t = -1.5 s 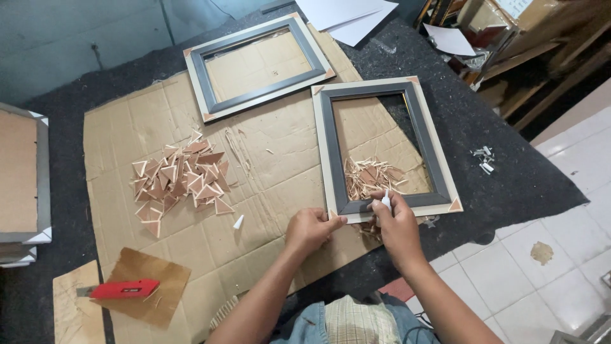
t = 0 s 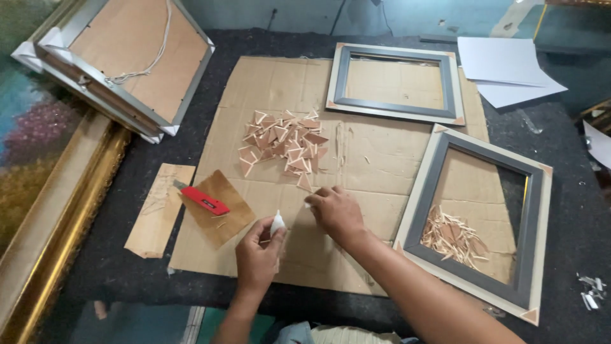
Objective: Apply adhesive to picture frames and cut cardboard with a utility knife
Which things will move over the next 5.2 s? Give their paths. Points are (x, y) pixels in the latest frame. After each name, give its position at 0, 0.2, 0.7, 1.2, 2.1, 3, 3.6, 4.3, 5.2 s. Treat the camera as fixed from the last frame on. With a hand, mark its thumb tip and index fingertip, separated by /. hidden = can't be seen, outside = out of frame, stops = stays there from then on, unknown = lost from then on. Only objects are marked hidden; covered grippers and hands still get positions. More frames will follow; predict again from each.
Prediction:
small white glue bottle: (278, 226) (270, 222) (290, 226) (336, 238) (456, 251) (551, 226) stops
white conical glue cap: (308, 204) (309, 202) (301, 222) (346, 243) hidden hidden hidden (550, 247) (550, 247)
black and gold picture frame with grey back: (475, 223) (475, 223) (475, 223) (475, 223) (475, 223) (479, 213) (507, 118) (360, 185) (402, 103)
left hand: (283, 230)/(281, 222) (271, 227)/(269, 218) (280, 228)/(288, 220) (327, 240)/(338, 233) (477, 263)/(485, 233) (510, 294)/(520, 260) (497, 160)/(472, 153) (255, 146)/(281, 164) (333, 81)/(329, 84)
right hand: (311, 206)/(306, 202) (311, 205)/(315, 200) (313, 225)/(318, 222) (358, 246)/(366, 245) (488, 243)/(491, 271) (581, 230)/(559, 240) (578, 193)/(534, 194) (469, 192)/(449, 202) (486, 99)/(487, 105)

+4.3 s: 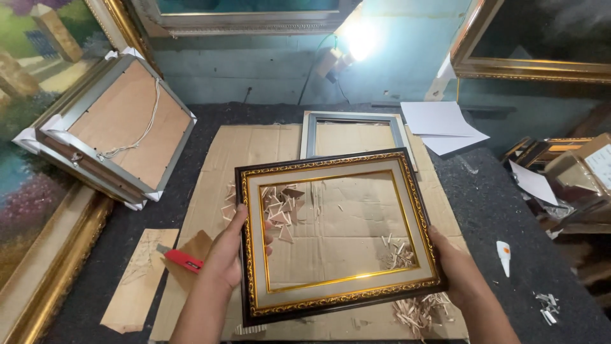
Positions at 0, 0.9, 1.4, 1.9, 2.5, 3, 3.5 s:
black and gold picture frame with grey back: (338, 232) (365, 157) (357, 148) (356, 151) (355, 167) (363, 206) (367, 207)
picture frame with grey back: (354, 140) (354, 140) (354, 140) (358, 146) (355, 161) (363, 206) (367, 209)
left hand: (241, 205)/(264, 219) (304, 144)/(301, 146) (318, 141)/(303, 133) (316, 140)/(301, 134) (306, 154)/(296, 153) (304, 208)/(292, 201) (317, 215)/(301, 201)
right hand: (429, 228)/(415, 239) (428, 150)/(431, 154) (408, 145)/(415, 144) (406, 151)/(414, 152) (413, 170)/(412, 169) (424, 214)/(435, 208) (431, 220)/(440, 215)

